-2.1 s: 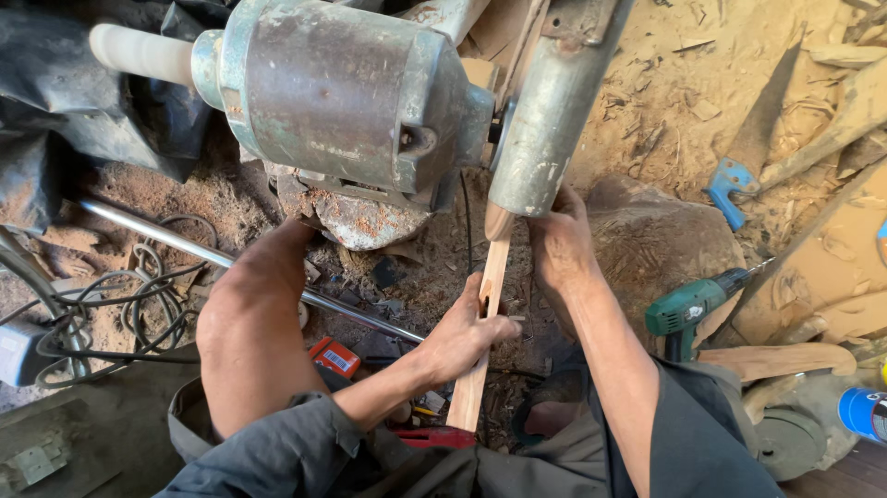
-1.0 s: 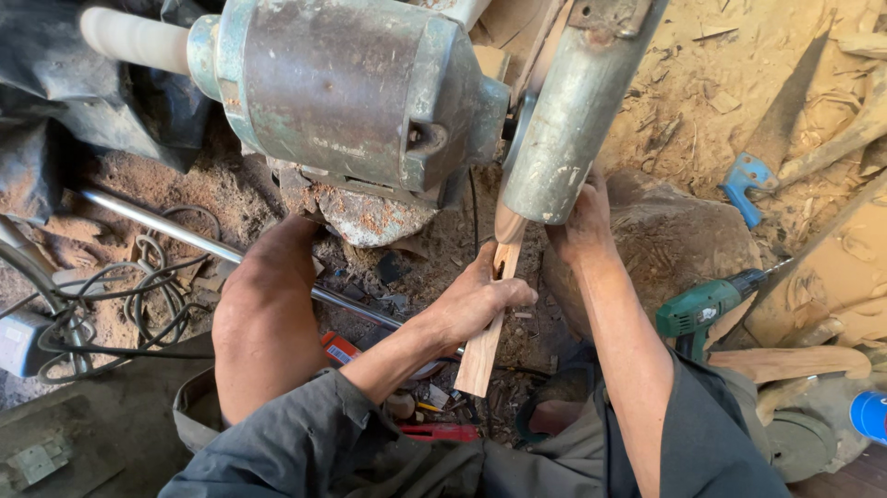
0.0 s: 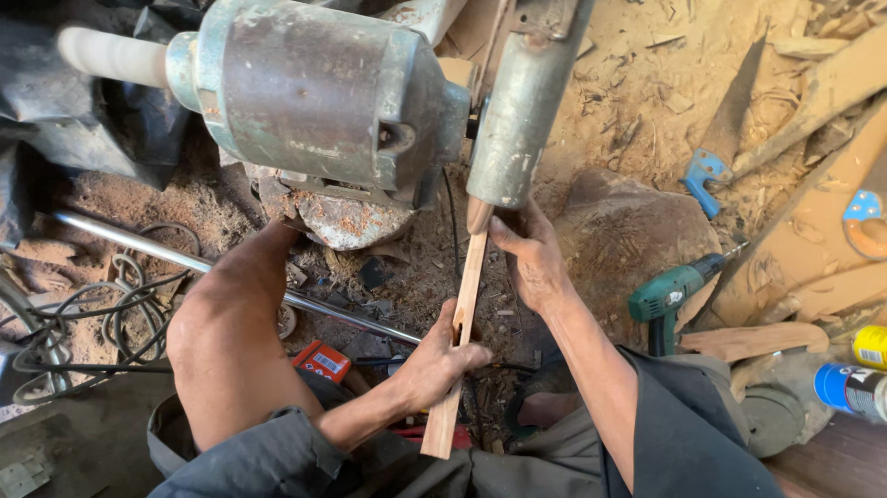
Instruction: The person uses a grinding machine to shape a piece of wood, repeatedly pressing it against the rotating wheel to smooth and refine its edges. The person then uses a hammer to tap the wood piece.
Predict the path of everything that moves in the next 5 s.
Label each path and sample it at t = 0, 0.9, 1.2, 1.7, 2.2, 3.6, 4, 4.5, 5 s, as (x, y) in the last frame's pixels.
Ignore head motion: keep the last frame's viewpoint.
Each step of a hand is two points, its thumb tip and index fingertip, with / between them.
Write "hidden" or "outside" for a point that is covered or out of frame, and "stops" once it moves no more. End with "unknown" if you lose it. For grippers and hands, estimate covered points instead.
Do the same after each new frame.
curved wooden knife sheath: (468, 293) (525, 263) (511, 237) (506, 224) (505, 228) (496, 247) (503, 235) (496, 237) (492, 253)
left hand: (485, 353)/(463, 301) (520, 328)/(477, 272) (523, 311)/(485, 264) (522, 289)/(476, 241) (522, 269)/(498, 231) (499, 331)/(465, 274) (515, 291)/(477, 245) (505, 299)/(483, 253) (499, 331)/(481, 281)
right hand: (490, 227)/(493, 188) (570, 204)/(558, 170) (545, 182)/(535, 153) (537, 164)/(525, 156) (540, 158)/(532, 149) (521, 211)/(526, 185) (534, 185)/(532, 169) (519, 193)/(525, 159) (511, 220)/(520, 178)

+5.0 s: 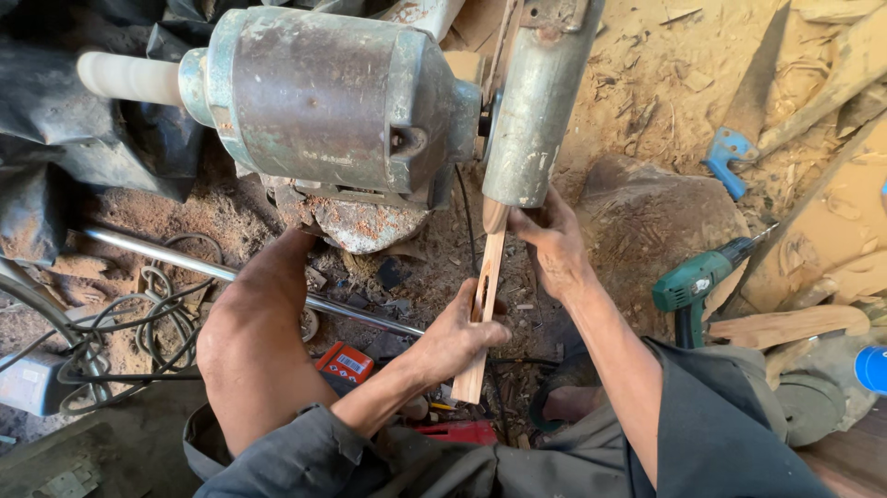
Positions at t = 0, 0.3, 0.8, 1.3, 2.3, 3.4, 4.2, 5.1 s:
curved wooden knife sheath: (493, 255) (486, 277) (500, 230) (490, 238) (506, 245) (483, 249) (484, 264) (485, 259)
left hand: (504, 334)/(485, 283) (496, 366)/(457, 298) (502, 292)/(482, 233) (484, 315)/(471, 262) (481, 339)/(466, 292) (472, 333)/(462, 276) (445, 361)/(433, 305) (484, 342)/(459, 282)
right hand: (509, 220)/(517, 176) (503, 250)/(504, 208) (544, 171)/(554, 118) (517, 207)/(538, 146) (543, 231)/(563, 168) (510, 216)/(523, 167) (516, 263)/(522, 202) (512, 215)/(522, 163)

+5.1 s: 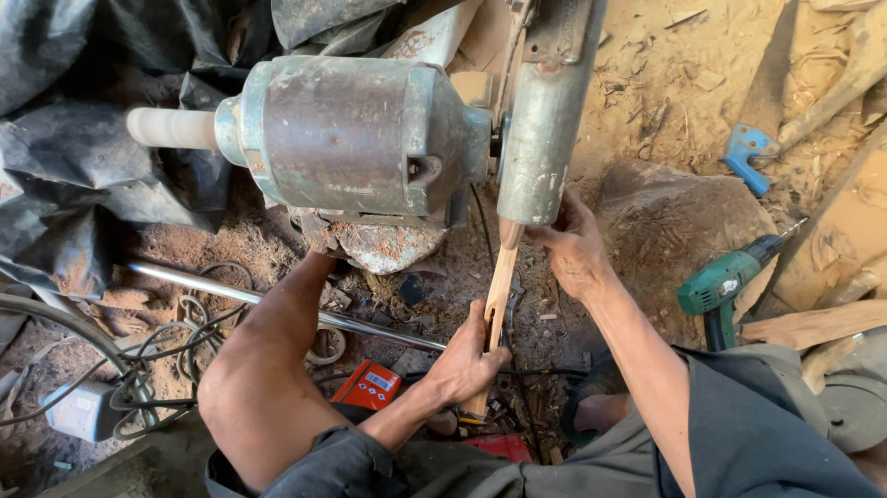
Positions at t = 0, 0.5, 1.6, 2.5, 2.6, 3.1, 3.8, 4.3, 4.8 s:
curved wooden knife sheath: (502, 275) (498, 289) (499, 287) (501, 298) (502, 296) (499, 298) (519, 267) (501, 272) (498, 293)
left hand: (506, 357)/(478, 298) (496, 379)/(475, 326) (508, 364)/(492, 327) (511, 381)/(493, 338) (513, 376)/(490, 331) (505, 381)/(491, 347) (498, 363)/(481, 324) (512, 337)/(492, 298) (503, 376)/(484, 328)
right hand: (525, 231)/(531, 180) (515, 254)/(517, 208) (520, 236)/(520, 187) (517, 250)/(516, 211) (519, 243)/(517, 208) (516, 254)/(514, 213) (555, 250)/(557, 194) (525, 210)/(521, 188) (519, 249)/(517, 212)

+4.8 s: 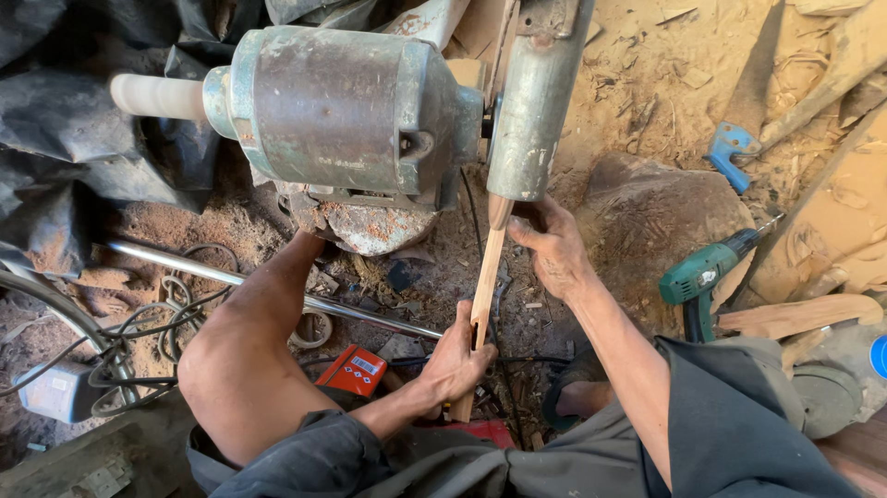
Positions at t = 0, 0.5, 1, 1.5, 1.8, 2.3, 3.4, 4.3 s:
curved wooden knife sheath: (488, 274) (479, 295) (503, 248) (492, 250) (487, 266) (483, 288) (521, 234) (501, 230)
left hand: (490, 356)/(473, 310) (477, 377)/(467, 341) (500, 319)/(480, 278) (500, 315)/(485, 284) (493, 335)/(482, 300) (487, 366)/(477, 332) (518, 319)/(488, 263) (517, 278)/(484, 240)
right hand: (509, 228)/(509, 193) (496, 263)/(496, 218) (535, 198)/(534, 160) (511, 208)/(509, 176) (500, 227)/(501, 196) (495, 261)/(493, 218) (553, 203)/(556, 157) (522, 179)/(520, 154)

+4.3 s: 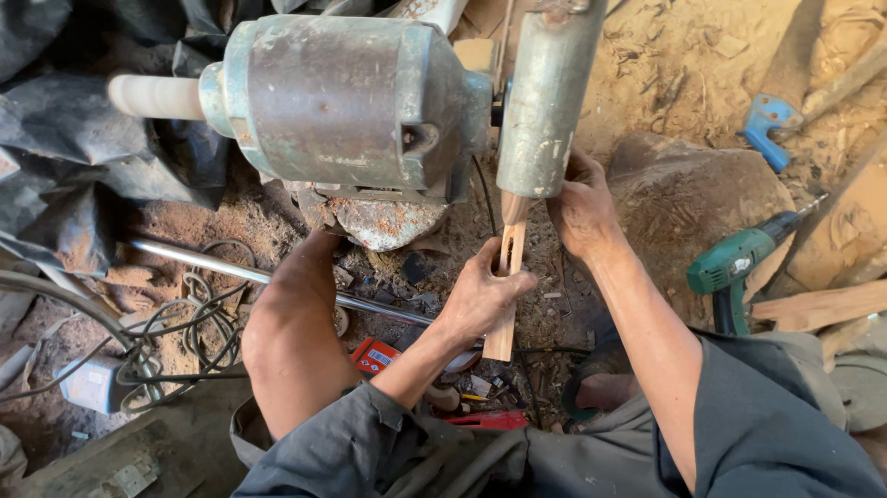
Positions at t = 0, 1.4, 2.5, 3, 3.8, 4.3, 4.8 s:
curved wooden knife sheath: (516, 230) (521, 243) (497, 279) (494, 295) (520, 258) (506, 269) (501, 276)
left hand: (533, 281)/(498, 239) (518, 325)/(485, 273) (504, 356)/(495, 322) (498, 387)/(488, 345) (521, 321)/(489, 255) (515, 310)/(498, 263) (511, 327)/(494, 275)
right hand: (538, 176)/(535, 148) (560, 220)/(567, 164) (513, 234)/(510, 198) (508, 265)/(504, 222) (548, 212)/(540, 177) (527, 205)/(526, 164) (522, 223)/(521, 184)

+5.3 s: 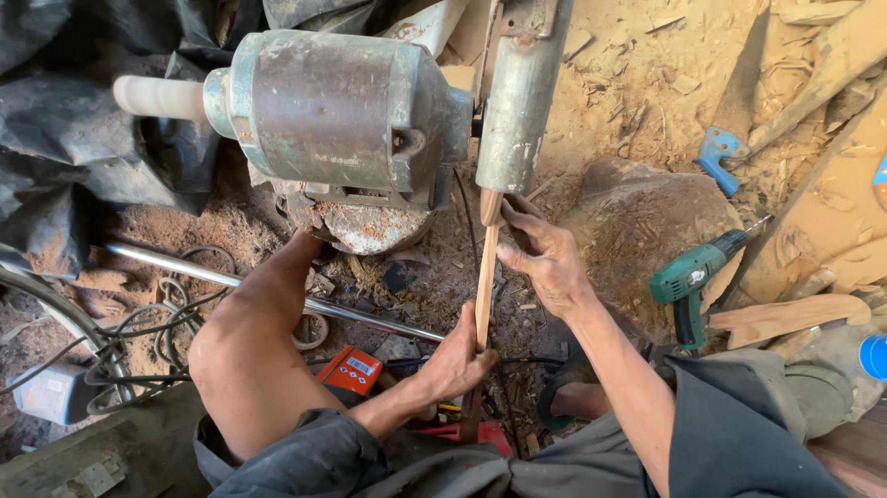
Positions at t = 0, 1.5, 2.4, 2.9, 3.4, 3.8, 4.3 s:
curved wooden knife sheath: (485, 293) (485, 296) (521, 301) (568, 293) (567, 289) (559, 291) (558, 288)
left hand: (493, 351)/(482, 306) (494, 354)/(489, 317) (505, 366)/(535, 344) (571, 294)/(573, 283) (575, 294)/(578, 277) (566, 294)/(571, 281) (567, 291)/(571, 278)
right hand: (498, 255)/(498, 211) (496, 258)/(495, 211) (565, 254)/(585, 215) (528, 222)/(522, 201) (509, 224)/(502, 204) (506, 217)/(500, 199) (505, 215)/(501, 201)

